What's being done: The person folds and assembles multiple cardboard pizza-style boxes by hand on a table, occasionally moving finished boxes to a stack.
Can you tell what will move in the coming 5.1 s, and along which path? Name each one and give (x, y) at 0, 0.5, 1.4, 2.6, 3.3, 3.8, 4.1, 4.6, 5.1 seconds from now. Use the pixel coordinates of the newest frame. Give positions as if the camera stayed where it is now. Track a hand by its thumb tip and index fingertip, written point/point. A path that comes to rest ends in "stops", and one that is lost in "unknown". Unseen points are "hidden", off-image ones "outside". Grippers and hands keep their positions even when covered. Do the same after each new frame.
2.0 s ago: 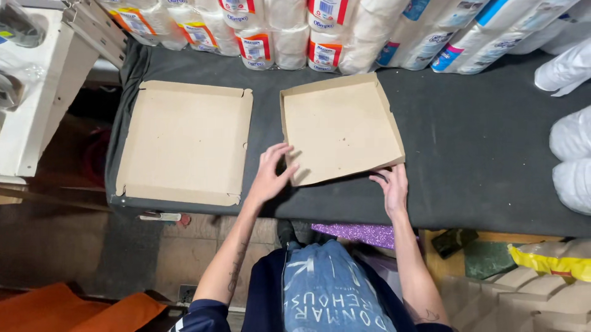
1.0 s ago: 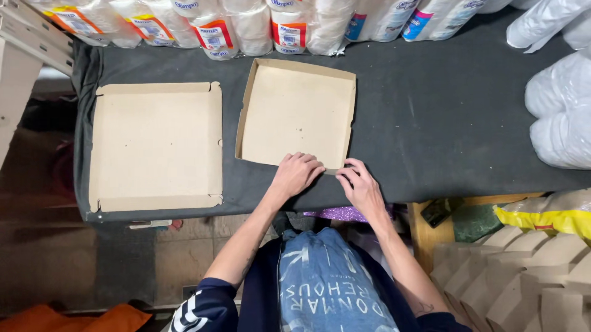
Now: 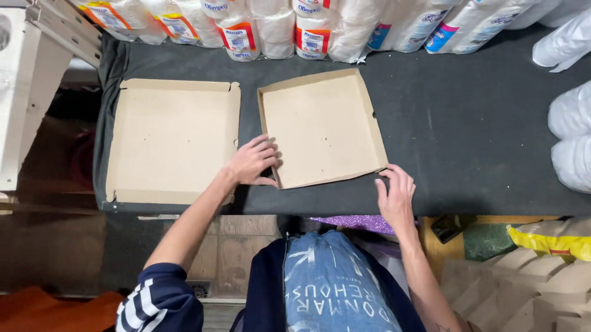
brown cardboard pizza box tray: (321, 129) (312, 125) (318, 133) (305, 126) (312, 129) (305, 126) (307, 125) (312, 137) (336, 143)
left hand: (280, 187)/(272, 165) (339, 185)/(329, 183) (273, 209)/(292, 179) (336, 186)/(327, 188) (271, 193)/(263, 172) (335, 190)/(328, 190) (335, 189)/(328, 190) (289, 186)/(299, 175) (266, 195)/(261, 209)
right hand: (379, 181)/(381, 176) (349, 191)/(350, 188) (378, 190)/(379, 188) (337, 190)/(338, 188) (366, 183)/(364, 177) (342, 195)/(343, 192) (337, 193)/(338, 190) (365, 202)/(367, 201) (355, 177)/(386, 135)

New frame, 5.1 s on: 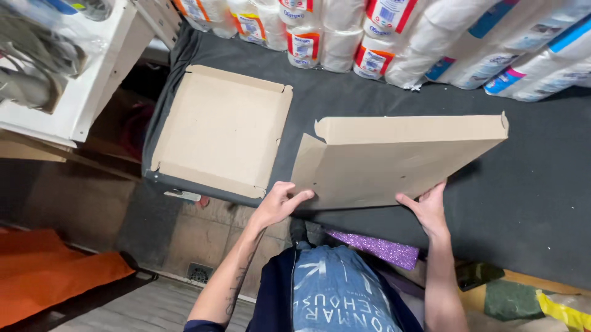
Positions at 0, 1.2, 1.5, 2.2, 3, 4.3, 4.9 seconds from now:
brown cardboard pizza box tray: (388, 159) (214, 109) (224, 130) stops
left hand: (305, 194)/(297, 207) (156, 146)/(139, 122) (172, 157)/(159, 141) (182, 116)/(167, 113) (299, 152)/(301, 143) outside outside
right hand: (394, 197)/(434, 163) (245, 161)/(274, 130) (242, 168)/(275, 138) (255, 157)/(278, 145) (372, 220)/(376, 215) outside outside

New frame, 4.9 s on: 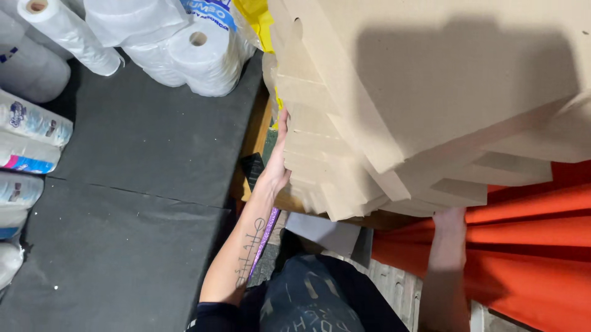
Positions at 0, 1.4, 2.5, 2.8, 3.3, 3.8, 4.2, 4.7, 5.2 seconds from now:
brown cardboard pizza box tray: (443, 60) (58, 120) (110, 123) (7, 140) outside outside outside outside outside
staggered stack of cardboard boxes: (416, 124) (104, 163) (138, 142) (118, 155) stops
left hand: (294, 124)/(285, 108) outside (73, 263)/(77, 257) (13, 247)/outside outside outside outside outside outside
right hand: (443, 216)/(434, 204) (237, 147)/(233, 143) (200, 97)/(205, 90) outside (13, 78)/outside (19, 152)/outside (66, 314)/(78, 293) (105, 289)/(103, 291) outside/(70, 328)

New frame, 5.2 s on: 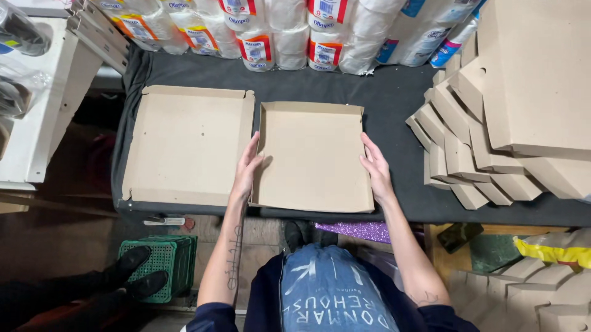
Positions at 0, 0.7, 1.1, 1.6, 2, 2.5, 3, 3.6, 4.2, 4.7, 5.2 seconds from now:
brown cardboard pizza box tray: (312, 158) (313, 148) (311, 136) (323, 145) (326, 137) (325, 134) (333, 141) (323, 132) (315, 132) (328, 142) (322, 132)
left hand: (261, 153)/(256, 134) (338, 201)/(331, 201) (336, 188)/(327, 189) (269, 208)/(279, 180) (329, 200)/(316, 191) (348, 191)/(339, 192) (298, 211)/(307, 182) (330, 197)/(314, 188) (340, 192)/(325, 191) (275, 200)/(279, 180) (335, 197)/(324, 191)
right hand: (360, 157)/(363, 136) (354, 205)/(357, 202) (354, 190)/(355, 189) (388, 186)/(387, 184) (348, 203)/(348, 199) (351, 195)/(353, 193) (389, 199)/(387, 197) (339, 207)/(343, 201) (344, 196)/(346, 195) (389, 194)/(389, 192) (343, 206)/(347, 199)

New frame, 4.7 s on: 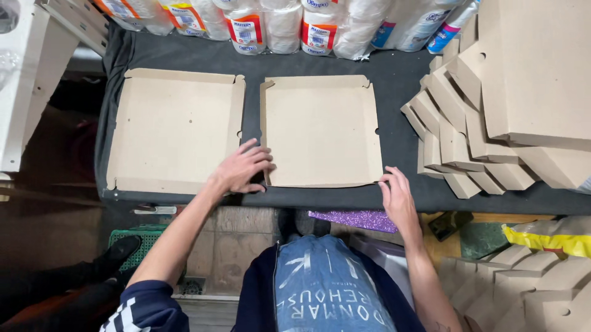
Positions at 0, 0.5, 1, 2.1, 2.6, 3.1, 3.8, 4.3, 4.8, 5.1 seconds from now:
brown cardboard pizza box tray: (320, 131) (314, 121) (311, 123) (313, 148) (239, 154) (177, 140) (180, 138) stops
left hand: (266, 190)/(270, 170) (327, 187)/(316, 181) (333, 185)/(326, 185) (235, 185)/(232, 174) (178, 203)/(166, 184) (122, 172)/(100, 167) (132, 134)/(114, 130) (126, 134)/(107, 128) (133, 136)/(116, 128) (141, 120)/(124, 113)
right hand: (382, 184)/(382, 182) (335, 197)/(339, 189) (344, 193)/(345, 190) (360, 187)/(360, 180) (295, 190)/(303, 159) (217, 182)/(238, 146) (219, 158)/(237, 141) stops

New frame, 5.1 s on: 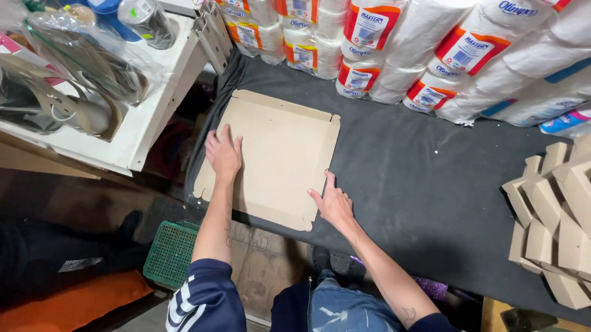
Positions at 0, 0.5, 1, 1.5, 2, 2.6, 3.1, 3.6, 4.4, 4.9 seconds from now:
brown cardboard pizza box tray: hidden hidden hidden outside outside outside (412, 211) (437, 172) (399, 183) (400, 183)
left hand: (239, 137)/(226, 127) (235, 155)/(214, 142) (234, 146)/(214, 141) (353, 181)/(350, 170) outside (557, 204)/(551, 202) (380, 198)/(361, 193) (359, 186)/(357, 160) (416, 248)/(413, 232) (436, 249)/(415, 248)
right hand: (309, 192)/(325, 177) (312, 191)/(327, 177) (314, 189)/(327, 175) (465, 271)/(467, 260) outside/(491, 325) (554, 326)/(516, 307) (492, 245)/(494, 226) (502, 226)/(503, 210) (446, 266)/(448, 261) (445, 255)/(445, 253)

